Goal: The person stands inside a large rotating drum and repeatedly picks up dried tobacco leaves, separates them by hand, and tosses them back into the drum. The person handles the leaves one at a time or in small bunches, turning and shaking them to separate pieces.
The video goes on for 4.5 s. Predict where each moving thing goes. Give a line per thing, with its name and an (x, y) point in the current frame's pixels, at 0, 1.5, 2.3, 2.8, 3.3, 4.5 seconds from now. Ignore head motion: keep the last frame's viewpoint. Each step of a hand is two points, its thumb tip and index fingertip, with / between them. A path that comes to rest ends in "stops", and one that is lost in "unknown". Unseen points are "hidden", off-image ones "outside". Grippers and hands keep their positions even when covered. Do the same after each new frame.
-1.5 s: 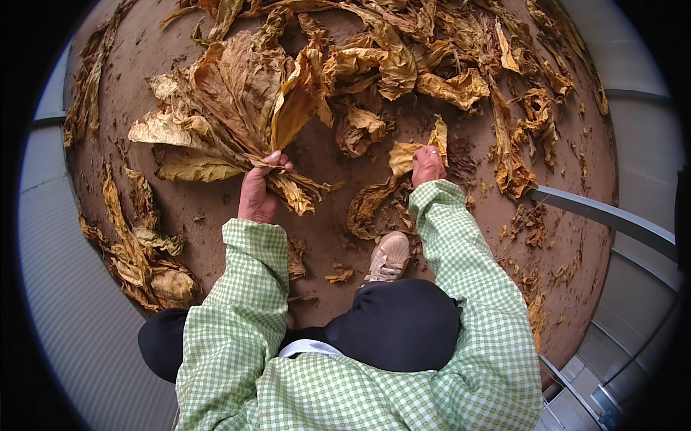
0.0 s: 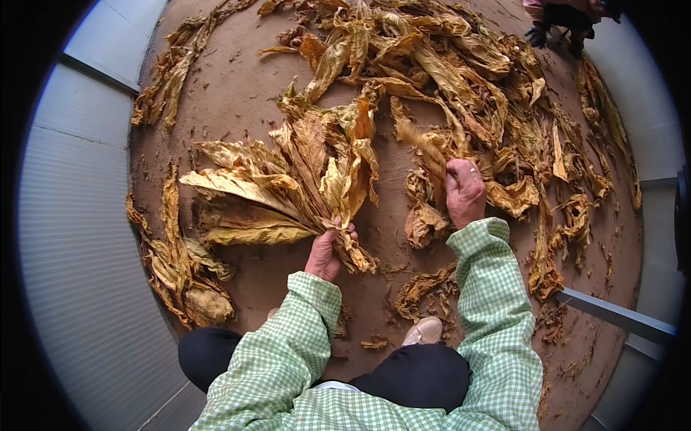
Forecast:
bundle of dried tobacco leaves: (294, 183) (296, 185) (302, 180) (302, 169) (280, 196) (292, 160)
wrinkled golden tobacco leaf: (430, 149) (348, 193) (361, 196) (355, 168) (335, 197) (368, 162)
broad crumpled tobacco leaf: hidden (415, 180) (407, 170) (419, 154) (417, 192) (392, 131)
left hand: (337, 222)/(343, 223) (354, 237)/(357, 229) (351, 241)/(353, 241) (312, 245)/(324, 230) (336, 235)/(341, 232) (320, 230)/(326, 226)
right hand: (444, 171)/(446, 169) (358, 239)/(357, 217) (412, 153)/(411, 156) (381, 146)/(382, 148) (439, 177)/(448, 173) (422, 123)/(416, 107)

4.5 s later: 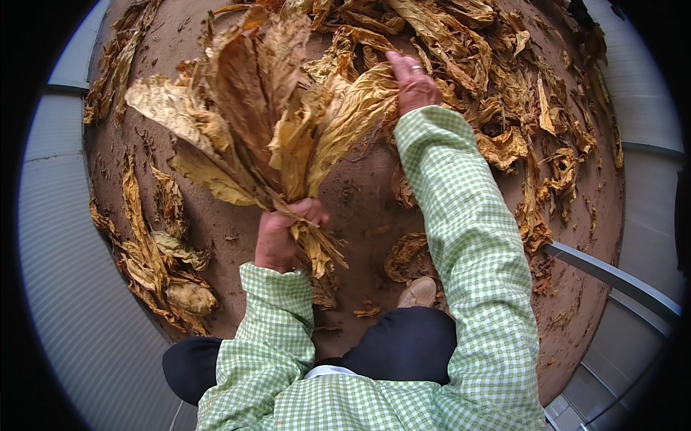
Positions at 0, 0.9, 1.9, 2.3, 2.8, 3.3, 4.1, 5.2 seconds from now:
bundle of dried tobacco leaves: (259, 124) (232, 174) (231, 172) (252, 141) (195, 148) (218, 185) (238, 153) (223, 169)
broad crumpled tobacco leaf: (373, 81) (314, 99) (309, 124) (326, 117) (273, 99) (274, 117) hidden hidden
small orange tobacco leaf: hidden hidden hidden hidden (399, 159) (401, 154) (317, 184) (305, 135)
crumpled orange-brown tobacco leaf: (403, 189) (403, 189) (403, 189) (403, 189) (403, 189) (403, 189) hidden (378, 197)
left hand: (301, 201)/(307, 196) (303, 187)/(310, 184) (319, 205)/(321, 201) (338, 223)/(338, 215) (295, 199)/(294, 188) (276, 196)/(282, 196) (317, 209)/(319, 199) (274, 196)/(279, 189)
right hand: (404, 72)/(396, 55) (377, 93)/(388, 72) (310, 154)/(319, 159) (332, 83)/(342, 69) (461, 72)/(462, 59) (428, 146)/(430, 146) (330, 151)/(330, 149) (406, 155)/(401, 148)

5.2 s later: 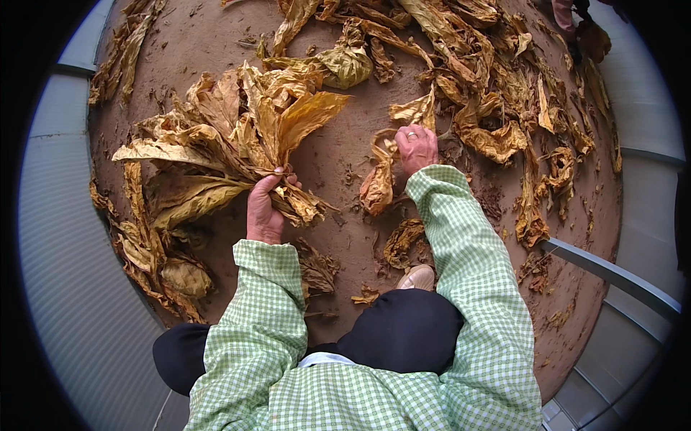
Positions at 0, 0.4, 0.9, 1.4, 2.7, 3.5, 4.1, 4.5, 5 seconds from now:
bundle of dried tobacco leaves: (227, 145) (225, 150) (223, 147) (229, 150) (239, 140) (221, 133) (192, 139) (205, 137) (276, 122)
small orange tobacco leaf: (310, 115) (309, 120) (311, 125) (316, 126) (296, 145) (302, 115) (329, 108) (347, 105) (368, 101)
crumpled orange-brown tobacco leaf: (378, 181) (373, 128) (369, 118) (249, 168) hidden hidden hidden hidden hidden
greenish-yellow tobacco leaf: (343, 62) (343, 62) (343, 62) (343, 62) (343, 62) (343, 62) (351, 65) (371, 105) (463, 233)
left hand: (275, 174)/(281, 167) (279, 172)/(283, 166) (280, 178)/(285, 172) (285, 170)/(288, 167) (319, 184)/(321, 187) (288, 173)/(288, 167) (247, 160)/(254, 153) (259, 158)/(263, 152) (347, 164)/(350, 159)
right hand: (406, 141)/(402, 134) (377, 73)/(384, 78) (383, 146)/(387, 145) (333, 149)/(332, 149) (310, 128)/(304, 103) (369, 84)/(366, 72) (364, 109)/(346, 88) (389, 151)/(404, 135) (488, 253)/(492, 238)

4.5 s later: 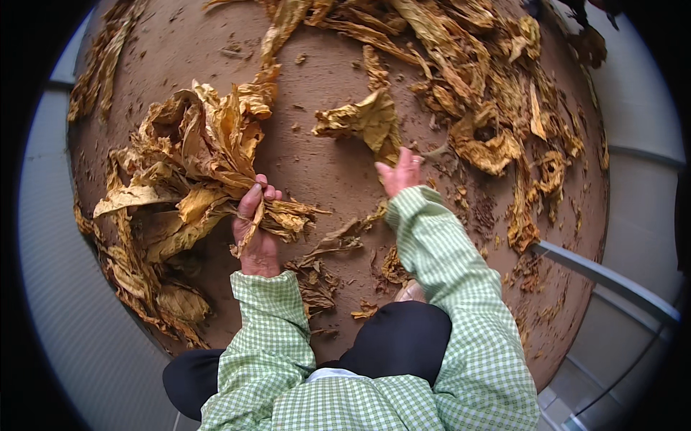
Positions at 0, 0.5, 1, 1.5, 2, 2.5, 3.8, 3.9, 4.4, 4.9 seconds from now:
bundle of dried tobacco leaves: (194, 167) (271, 146) (298, 152) (322, 167) (357, 184) (351, 192) (332, 215) (328, 212) (324, 195) (308, 187)
small orange tobacco leaf: (352, 129) (370, 124) hidden hidden hidden hidden hidden hidden hidden hidden
greenish-yellow tobacco leaf: (369, 121) (458, 245) (461, 251) (463, 257) stops
left hand: (255, 188)/(259, 180) (348, 190)/(350, 184) (363, 208)/(378, 198) (405, 266)/(396, 260) (361, 143)/(362, 141) (309, 143)/(327, 132) (330, 194)/(327, 165) (321, 199)/(319, 169) (351, 269)/(395, 217) (323, 267)/(362, 218)
right hand: (386, 166)/(401, 150) (483, 263)/(487, 248) (360, 234)/(363, 180) (374, 232)/(392, 196) (389, 241)/(402, 195) (400, 232)/(388, 211) (399, 230)/(392, 205) (395, 227)/(387, 201) (384, 233)/(385, 223) (365, 252)/(361, 212)

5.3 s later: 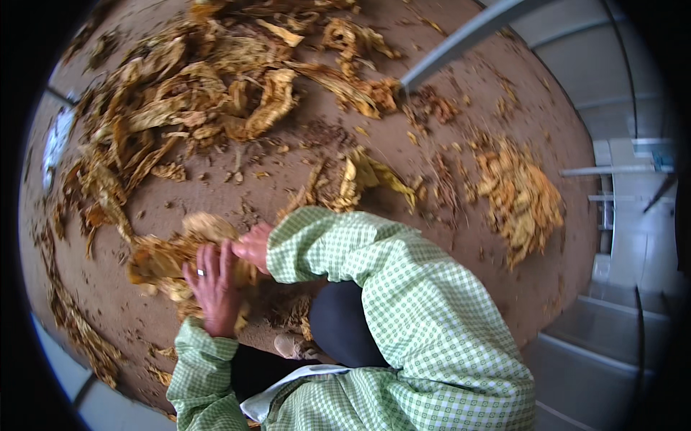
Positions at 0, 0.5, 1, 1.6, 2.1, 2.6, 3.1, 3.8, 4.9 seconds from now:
bundle of dried tobacco leaves: (189, 264) (370, 191) (428, 175) (443, 175) (480, 156) (531, 164) (579, 205) (553, 209) (540, 208)
left hand: (240, 278)/(226, 242) (367, 251)/(420, 242) (423, 267)/(451, 217) (438, 210)/(443, 174) (463, 163)/(453, 148) (496, 185)/(500, 139) (552, 244)/(558, 201) (469, 187)/(472, 168) (485, 143)/(486, 141)
right hand: (255, 255)/(244, 247) (419, 220)/(409, 223) (462, 224)/(461, 221) (451, 192)/(453, 182) (481, 174)/(503, 145) (514, 156)/(507, 144) (577, 177)/(577, 183) (526, 172)/(529, 171) (515, 173)/(519, 171)

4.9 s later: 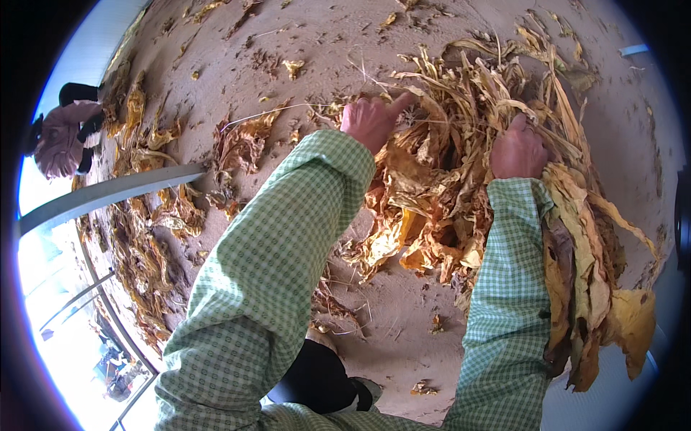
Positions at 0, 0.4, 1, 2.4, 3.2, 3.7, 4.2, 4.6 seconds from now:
bundle of dried tobacco leaves: (572, 242) (572, 240) (573, 235) (563, 198) (508, 216) stops
curled golden tobacco leaf: (161, 262) (161, 262) (161, 262) (161, 262) (161, 262) (159, 259) (152, 270) (168, 283)
left hand: (388, 113)/(394, 103) (286, 153)/(285, 163) (441, 243)/(459, 202) (284, 308)/(293, 295) (177, 305)/(175, 294) (175, 274)/(174, 272) (144, 282)/(145, 278) (151, 276)/(147, 275)
right hand: (508, 134)/(522, 121) (511, 132)/(520, 123) (508, 132)/(518, 116) (568, 193)/(574, 173) (451, 174)/(436, 142) (189, 292)/(188, 280) (168, 286)/(166, 276) (175, 296)/(181, 287)

